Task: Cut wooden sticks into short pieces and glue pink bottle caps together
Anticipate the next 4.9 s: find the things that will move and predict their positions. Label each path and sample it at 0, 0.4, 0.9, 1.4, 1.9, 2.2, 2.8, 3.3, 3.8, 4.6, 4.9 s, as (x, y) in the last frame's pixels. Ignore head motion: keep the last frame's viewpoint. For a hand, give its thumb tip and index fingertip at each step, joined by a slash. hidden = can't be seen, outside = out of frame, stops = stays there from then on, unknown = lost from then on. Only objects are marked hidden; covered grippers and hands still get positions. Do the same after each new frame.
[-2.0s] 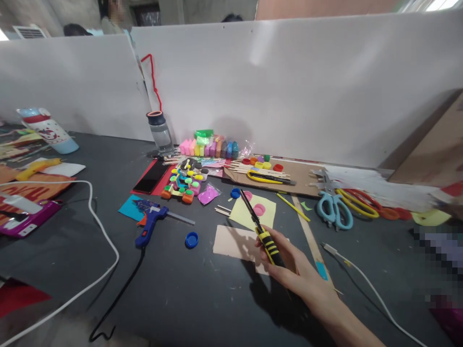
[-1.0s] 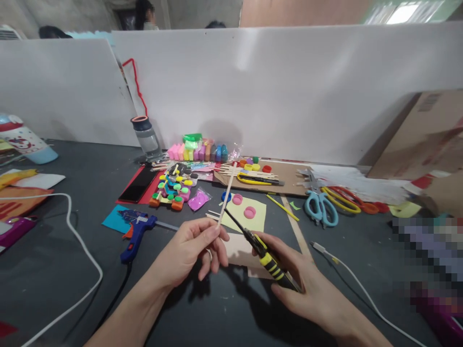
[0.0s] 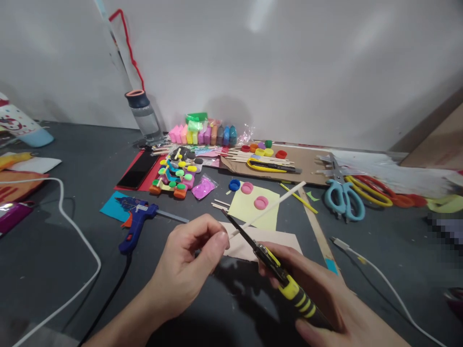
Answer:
yellow and black shears: (279, 275) (279, 275) (278, 275) (276, 274) (274, 273) (267, 277) (264, 273) (265, 266) (267, 265) (273, 281) (267, 289)
long thin wooden stick: (265, 210) (262, 218) (264, 217) (265, 215) (265, 213) (262, 213) (241, 205) (261, 208) (262, 210) (259, 215) (249, 246)
left hand: (226, 230)/(220, 253) (225, 226)/(227, 250) (225, 239)/(227, 252) (226, 238)/(229, 254) (229, 235)/(233, 245) (227, 235)/(231, 255) (229, 229)/(227, 253) (235, 229)/(238, 243) (234, 226)/(238, 240) (226, 224)/(232, 233) (233, 242)/(234, 250)
right hand: (292, 316)/(266, 246) (288, 315)/(265, 247) (286, 315)/(265, 250) (288, 319)/(255, 250) (285, 313)/(254, 248) (277, 309)/(250, 249) (280, 309)/(252, 247) (281, 303)/(251, 243) (277, 298)/(256, 243) (308, 315)/(271, 258) (305, 323)/(259, 267)

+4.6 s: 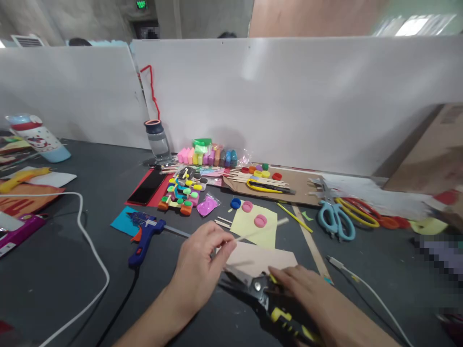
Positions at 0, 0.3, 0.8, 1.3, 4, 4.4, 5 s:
yellow and black shears: (273, 301) (268, 309) (266, 290) (266, 290) hidden hidden hidden
long thin wooden stick: (258, 230) (250, 262) (256, 267) (256, 267) (256, 267) hidden hidden
toy car with black and white bottle-cap wheels: (190, 174) (190, 174) (190, 174) (195, 175) (286, 163) stops
left hand: (230, 238)/(235, 246) (235, 257)/(235, 266) (235, 264)/(236, 259) (246, 273)/(240, 257) unknown
right hand: (306, 331)/(271, 275) (304, 340)/(259, 283) (224, 195)/(221, 193) (201, 184)/(205, 179) (299, 158)/(301, 156) (231, 167)/(234, 168) (198, 190)/(201, 184)

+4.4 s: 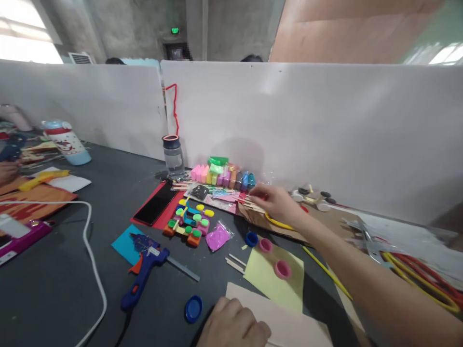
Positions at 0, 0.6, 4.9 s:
toy car with purple wheels and yellow tops: (196, 210) (197, 209) (318, 205)
right hand: (249, 196)/(252, 196) (209, 217)/(212, 209) (285, 207)/(288, 204)

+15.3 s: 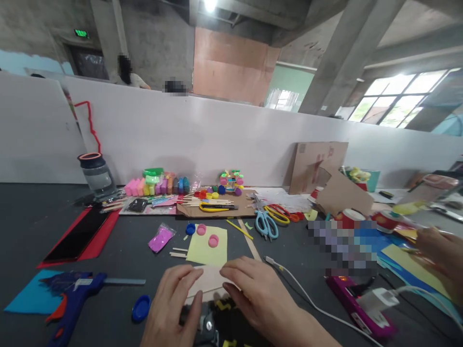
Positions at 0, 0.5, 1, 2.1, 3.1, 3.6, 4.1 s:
yellow and black shears: (218, 323) (218, 323) (218, 323) (222, 329) (253, 266) (232, 257) (224, 284)
long thin wooden stick: (212, 290) (212, 290) (212, 290) (212, 290) (199, 241) (186, 251) (190, 256)
left hand: (194, 290)/(202, 274) (145, 245)/(136, 230) (149, 241)/(146, 227) (184, 266)/(185, 265) (194, 253)/(201, 253) (181, 253)/(188, 251) (186, 256)/(188, 260)
right hand: (225, 283)/(217, 284) (238, 269)/(231, 271) (236, 267)/(231, 273) (241, 344)/(225, 300) (266, 276)/(245, 267) (239, 277)/(216, 257) (230, 315)/(221, 259)

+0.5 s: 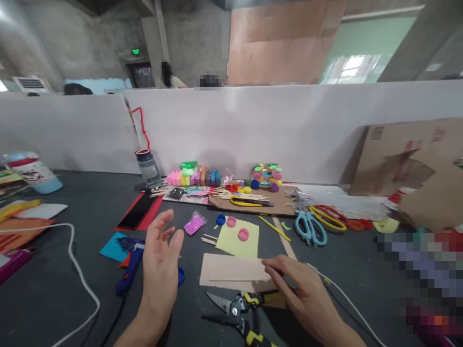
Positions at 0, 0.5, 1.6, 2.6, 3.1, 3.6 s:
yellow and black shears: (246, 314) (246, 314) (247, 321) (285, 268) (260, 253) (251, 278)
long thin wooden stick: (239, 280) (239, 280) (239, 280) (227, 232) (214, 239) (217, 244)
left hand: (179, 226)/(172, 213) (183, 225)/(181, 213) (213, 253)/(214, 253) (222, 243)/(229, 244) (210, 240)/(216, 239) (213, 243)/(215, 247)
right hand: (268, 267)/(260, 268) (266, 266)/(260, 270) (268, 344)/(252, 295) (302, 282)/(277, 268) (267, 275)/(244, 251) (257, 311)/(249, 254)

